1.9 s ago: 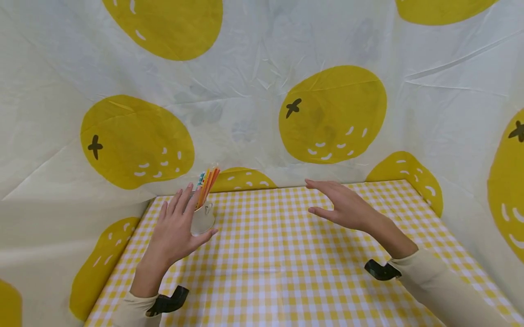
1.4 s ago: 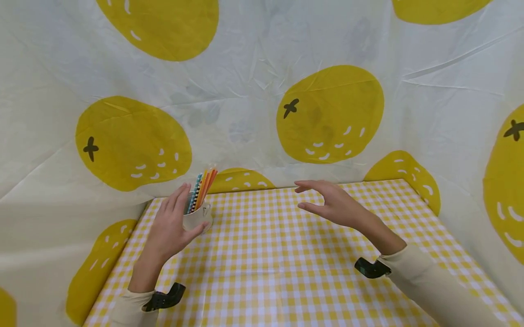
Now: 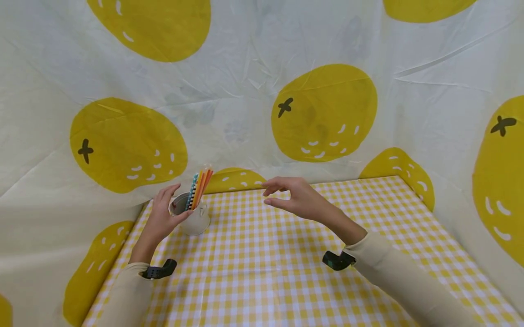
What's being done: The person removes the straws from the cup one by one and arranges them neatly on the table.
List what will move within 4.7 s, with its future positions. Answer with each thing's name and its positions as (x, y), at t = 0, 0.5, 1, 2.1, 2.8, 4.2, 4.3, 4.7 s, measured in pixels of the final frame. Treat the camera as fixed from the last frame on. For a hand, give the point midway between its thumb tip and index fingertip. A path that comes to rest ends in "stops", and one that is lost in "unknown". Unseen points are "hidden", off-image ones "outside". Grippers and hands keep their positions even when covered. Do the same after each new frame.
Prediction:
black and white striped straw: (192, 194) (192, 194) (192, 194) (194, 194) (195, 195) (203, 185) (206, 182) (220, 189)
right hand: (268, 196) (248, 201) (227, 203) (198, 192) (199, 193) (211, 170) (214, 165) (221, 165)

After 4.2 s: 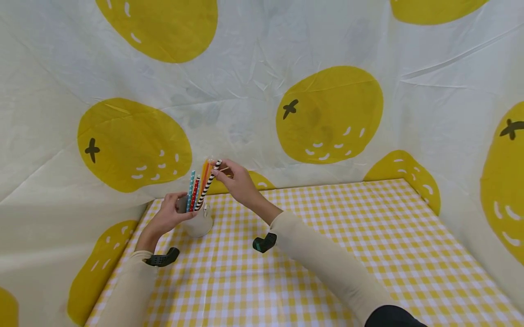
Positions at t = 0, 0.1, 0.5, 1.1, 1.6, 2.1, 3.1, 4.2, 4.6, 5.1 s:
black and white striped straw: (208, 185) (211, 183) (225, 190) (244, 198) (252, 205) (249, 216) (239, 228) (224, 238) (218, 244) (215, 254)
right hand: (216, 171) (219, 166) (226, 166) (243, 173) (249, 181) (249, 191) (239, 204) (224, 215) (221, 223) (217, 232)

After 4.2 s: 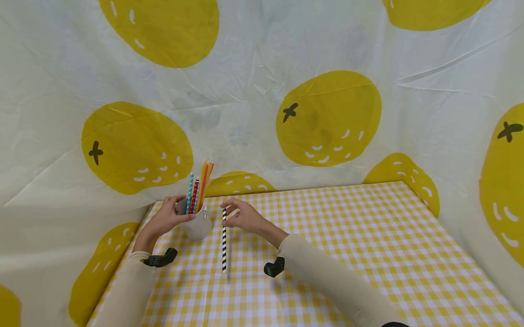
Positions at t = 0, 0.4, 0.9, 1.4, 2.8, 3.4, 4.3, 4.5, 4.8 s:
black and white striped straw: (224, 240) (219, 246) (216, 256) (214, 261) stops
right hand: (225, 217) (221, 224) (218, 234) (217, 240) (220, 242) (217, 237) (204, 199) (203, 192) (201, 190)

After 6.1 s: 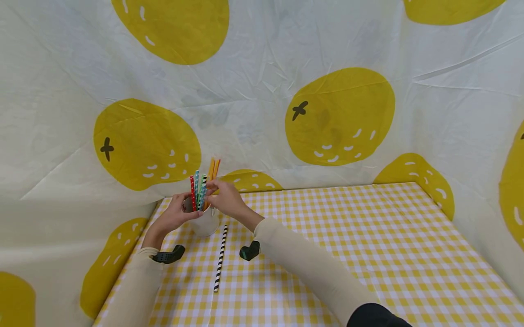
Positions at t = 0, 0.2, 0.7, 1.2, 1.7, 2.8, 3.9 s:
light blue patterned straw: (201, 194) (201, 194) (199, 194) (203, 191) (211, 184) (238, 205) (237, 243)
right hand: (208, 194) (206, 198) (204, 198) (208, 184) (217, 171) (243, 181) (239, 218)

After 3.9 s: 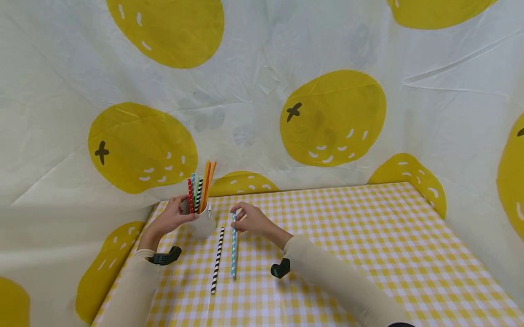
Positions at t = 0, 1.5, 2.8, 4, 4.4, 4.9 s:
light blue patterned straw: (234, 244) (228, 260) stops
right hand: (235, 220) (233, 238) (235, 235) (211, 199) (206, 190) (205, 190)

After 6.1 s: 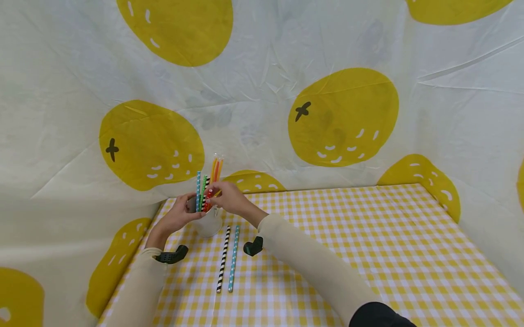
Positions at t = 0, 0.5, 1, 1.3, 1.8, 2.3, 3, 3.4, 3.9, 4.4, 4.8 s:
red straw with white dots: (209, 197) (209, 197) (212, 190) (215, 186) (222, 186) (237, 196) (248, 220) (248, 234) (248, 248) (245, 254) (244, 255)
right hand: (210, 199) (212, 194) (217, 179) (222, 168) (229, 163) (239, 169) (249, 193) (249, 209) (249, 222) (247, 229) (247, 230)

